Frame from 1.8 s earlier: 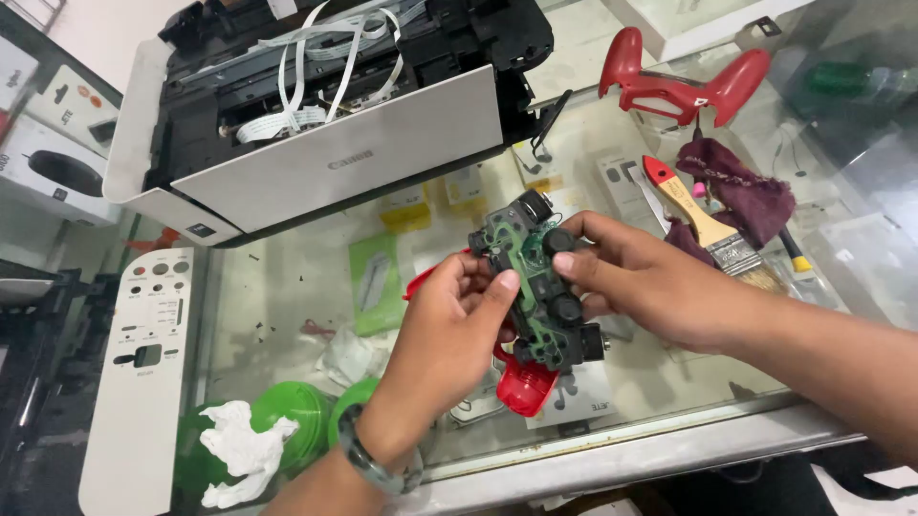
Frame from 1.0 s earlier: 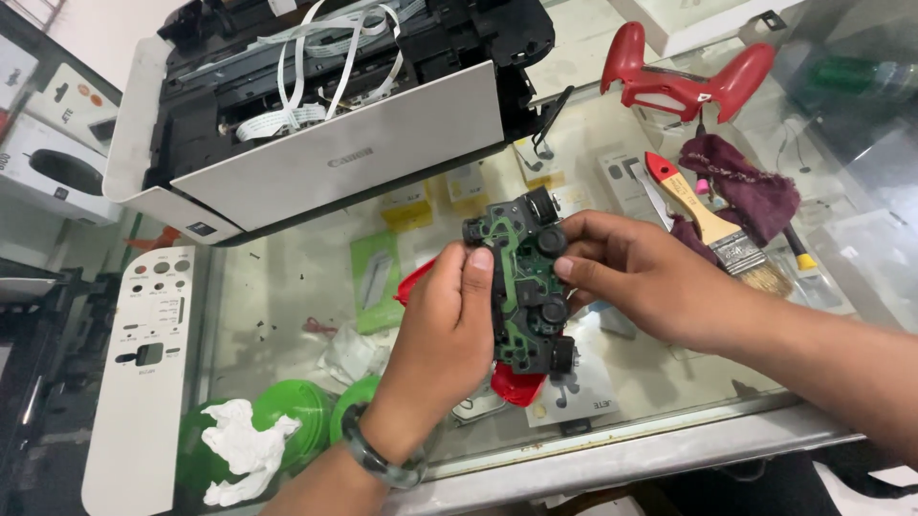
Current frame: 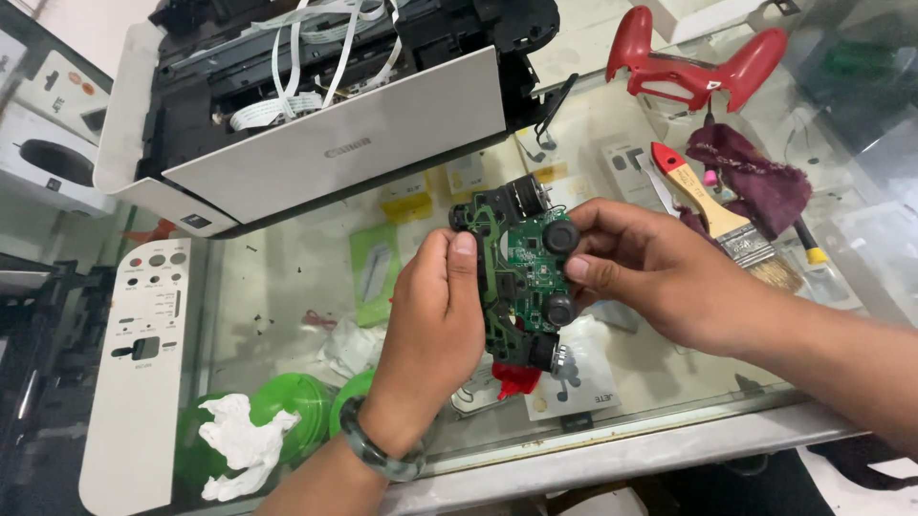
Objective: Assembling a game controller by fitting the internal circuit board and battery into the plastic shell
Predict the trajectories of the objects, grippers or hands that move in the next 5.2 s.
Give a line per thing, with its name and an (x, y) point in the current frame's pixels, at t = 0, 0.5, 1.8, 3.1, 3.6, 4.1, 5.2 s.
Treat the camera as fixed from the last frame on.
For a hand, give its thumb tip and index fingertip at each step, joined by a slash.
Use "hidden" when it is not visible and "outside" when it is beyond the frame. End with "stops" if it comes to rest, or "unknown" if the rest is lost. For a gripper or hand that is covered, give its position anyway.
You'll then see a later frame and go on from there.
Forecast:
controller circuit board assembly with black frame: (522, 275) (521, 290) (534, 282) (528, 288) (527, 297) (530, 292) (519, 284)
red controller front shell with button holes: (511, 373) (412, 277) (461, 323) (455, 338) (460, 347) (512, 390) (508, 380)
left hand: (462, 237)/(463, 281) (473, 246)/(474, 284) (496, 271)/(512, 250) (520, 280)/(471, 244) (521, 284)/(481, 229) (515, 295)/(482, 205) (514, 277)/(467, 206)
right hand: (570, 266)/(556, 257) (562, 296)/(564, 284) (560, 287)/(542, 273) (559, 301)/(552, 288) (559, 305)/(547, 291) (568, 276)/(543, 272) (596, 279)/(550, 275)

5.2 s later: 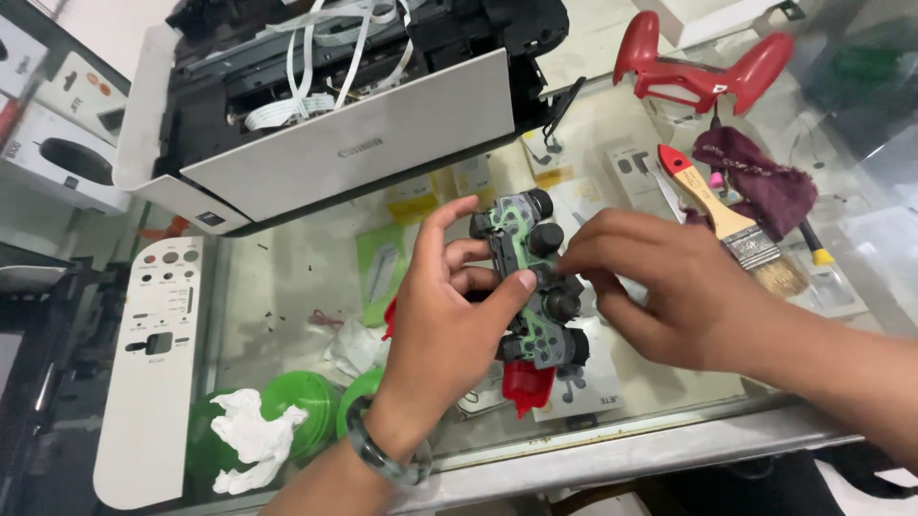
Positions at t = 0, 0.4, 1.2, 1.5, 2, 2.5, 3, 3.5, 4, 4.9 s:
controller circuit board assembly with black frame: (531, 281) (530, 286) (502, 282) (511, 282) (482, 291) (490, 295) (490, 302) (507, 295) (494, 263) (511, 281)
grey controller battery pack: hidden hidden hidden (575, 267) (580, 282) (575, 282) (571, 287) (583, 280) (569, 276) (594, 236)
red controller front shell with button holes: (519, 376) (527, 381) (486, 361) (530, 317) (551, 330) (556, 350) (566, 366) (555, 336) (533, 329) (584, 344)
left hand: (526, 274)/(479, 203) (525, 271)/(476, 202) (483, 269)/(475, 192) (488, 280)/(485, 184) (467, 271)/(488, 183) (441, 279)/(499, 198) (510, 333)/(534, 213) (515, 308)/(530, 195) (486, 273)/(500, 246) (526, 279)/(510, 234)
right hand: (607, 277)/(562, 272) (569, 280)/(545, 274) (543, 305)/(535, 257) (556, 287)/(552, 263) (583, 297)/(570, 240) (584, 272)/(556, 234) (592, 299)/(561, 239) (602, 271)/(551, 253) (587, 267)/(559, 239) (625, 251)/(639, 185)

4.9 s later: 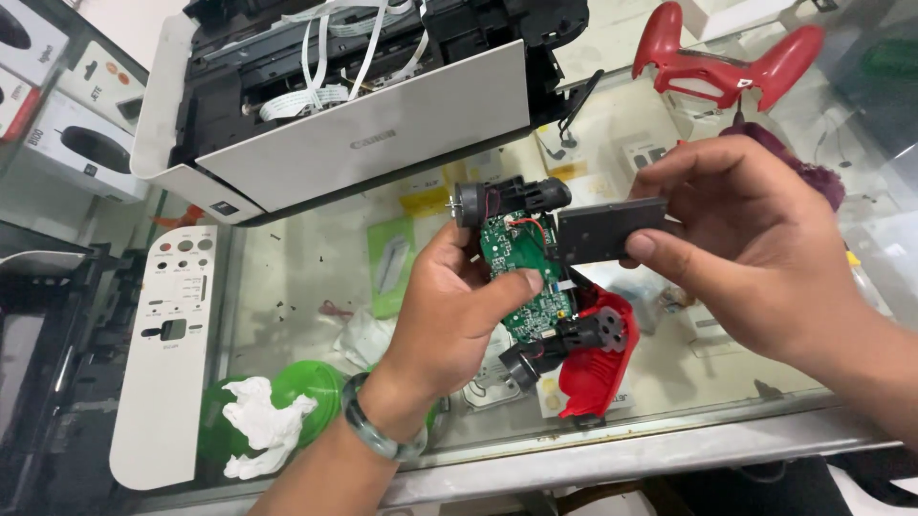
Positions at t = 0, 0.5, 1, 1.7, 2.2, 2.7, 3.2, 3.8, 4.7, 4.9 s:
grey controller battery pack: (610, 231) (586, 273) (577, 265) (581, 277) (579, 277) (588, 300) (582, 282) (582, 259) (573, 297) (567, 294)
red controller front shell with button holes: (597, 341) (613, 357) (619, 333) (628, 328) (642, 314) (659, 317) (655, 323) (632, 316) (657, 356) (658, 363)
left hand: (538, 274)/(523, 228) (562, 275)/(531, 227) (551, 259)/(524, 199) (558, 262)/(534, 202) (561, 287)/(527, 224) (563, 301)/(530, 247) (570, 288)/(544, 222) (567, 262)/(544, 205) (549, 272)/(524, 210) (548, 271)/(521, 210)
right hand: (641, 247)/(657, 179) (627, 288)/(636, 285) (598, 307)/(600, 285) (593, 325)/(598, 274) (580, 329)/(615, 279) (581, 354)/(620, 300) (578, 340)/(592, 273) (591, 292)/(589, 245) (641, 291)/(600, 281) (617, 304)/(586, 290)

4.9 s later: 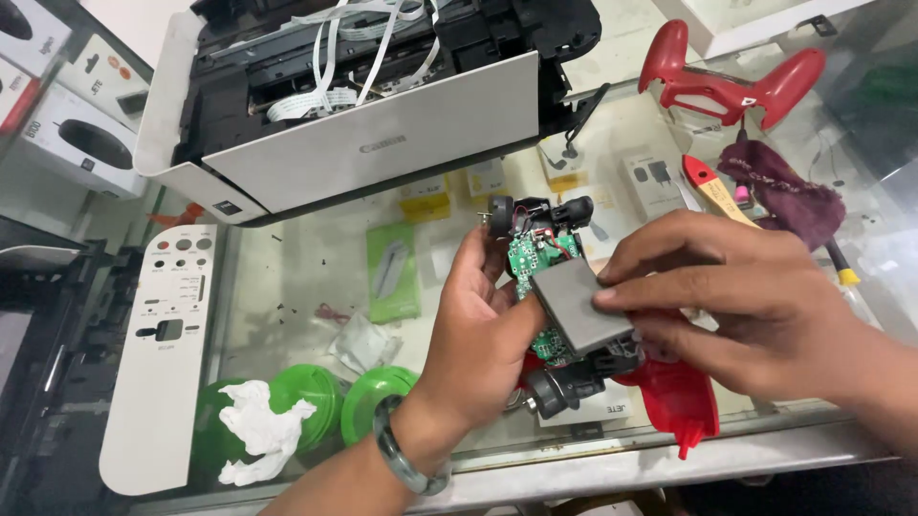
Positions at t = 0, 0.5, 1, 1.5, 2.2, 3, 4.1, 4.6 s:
controller circuit board assembly with black frame: (542, 290) (547, 291) (564, 300) (573, 303) (585, 283) (585, 288) (577, 276) (565, 273)
grey controller battery pack: (581, 305) (574, 303) (589, 340) (590, 364) (593, 338) (592, 345) (588, 326) (585, 321)
red controller front shell with button holes: (670, 376) (668, 371) (665, 377) (669, 391) (657, 358) (657, 360) (633, 340) (626, 341)
left hand: (560, 281)/(533, 219) (562, 280)/(534, 226) (586, 305)/(548, 231) (598, 320)/(551, 220) (558, 314)/(547, 248) (571, 313)/(535, 238) (560, 297)/(537, 231) (549, 290)/(518, 225)
right hand: (631, 316)/(601, 302) (638, 301)/(593, 310) (607, 307)/(613, 329) (604, 327)/(608, 355) (613, 292)/(642, 324) (612, 300)/(592, 287) (636, 273)/(668, 261) (590, 346)/(582, 277)

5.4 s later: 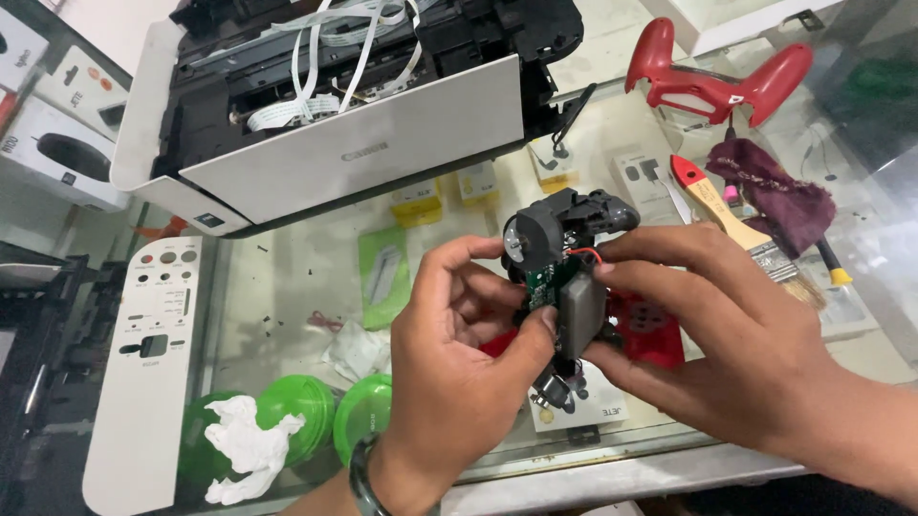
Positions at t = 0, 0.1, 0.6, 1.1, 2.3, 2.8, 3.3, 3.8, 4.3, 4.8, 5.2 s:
controller circuit board assembly with black frame: (555, 284) (557, 283) (568, 285) (568, 283) (578, 306) (580, 302) (578, 302) (555, 294) (542, 277) (530, 270) (534, 276)
grey controller battery pack: (579, 314) (580, 315) (590, 309) (592, 306) (592, 302) (590, 304) (587, 309) (563, 302) (545, 294) (548, 296) (548, 302)
red controller front shell with button holes: (631, 330) (637, 332) (662, 331) (665, 332) (678, 369) (680, 370) (664, 385) (646, 358) (624, 331) (624, 209) (654, 203)
left hand: (549, 312)/(507, 253) (546, 314)/(510, 254) (553, 316)/(518, 249) (555, 318)/(515, 244) (559, 318)/(535, 245) (555, 323)/(524, 242) (585, 333)/(543, 248) (563, 303)/(533, 257) (545, 302)/(518, 229) (539, 314)/(488, 212) (544, 321)/(502, 236)
right hand: (582, 342)/(606, 272) (585, 346)/(602, 274) (593, 347)/(613, 265) (598, 340)/(610, 261) (621, 331)/(598, 248) (612, 336)/(609, 254) (598, 339)/(602, 282) (628, 244)/(588, 252) (605, 269)/(569, 233) (669, 310)/(612, 189) (680, 321)/(651, 198)

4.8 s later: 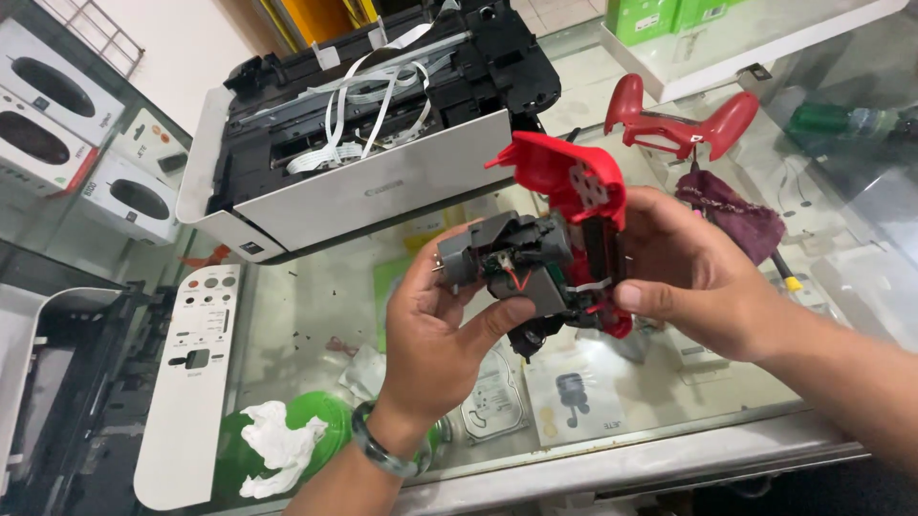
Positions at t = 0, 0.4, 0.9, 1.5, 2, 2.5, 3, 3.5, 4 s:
red controller front shell with button holes: (588, 222) (609, 217) (585, 218) (596, 214) (590, 208) (581, 213) (575, 232) (571, 232) (562, 233)
left hand: (527, 306)/(485, 228) (529, 309)/(496, 246) (528, 299)/(490, 260) (526, 299)/(494, 266) (521, 299)/(489, 261) (524, 308)/(497, 247) (523, 307)/(511, 279) (527, 310)/(513, 276) (525, 308)/(512, 267)
right hand: (623, 295)/(581, 208) (634, 306)/(608, 213) (614, 286)/(566, 221) (611, 300)/(583, 197) (601, 284)/(589, 207) (595, 292)/(586, 208) (617, 297)/(574, 232) (621, 292)/(575, 230) (619, 290)/(585, 220)

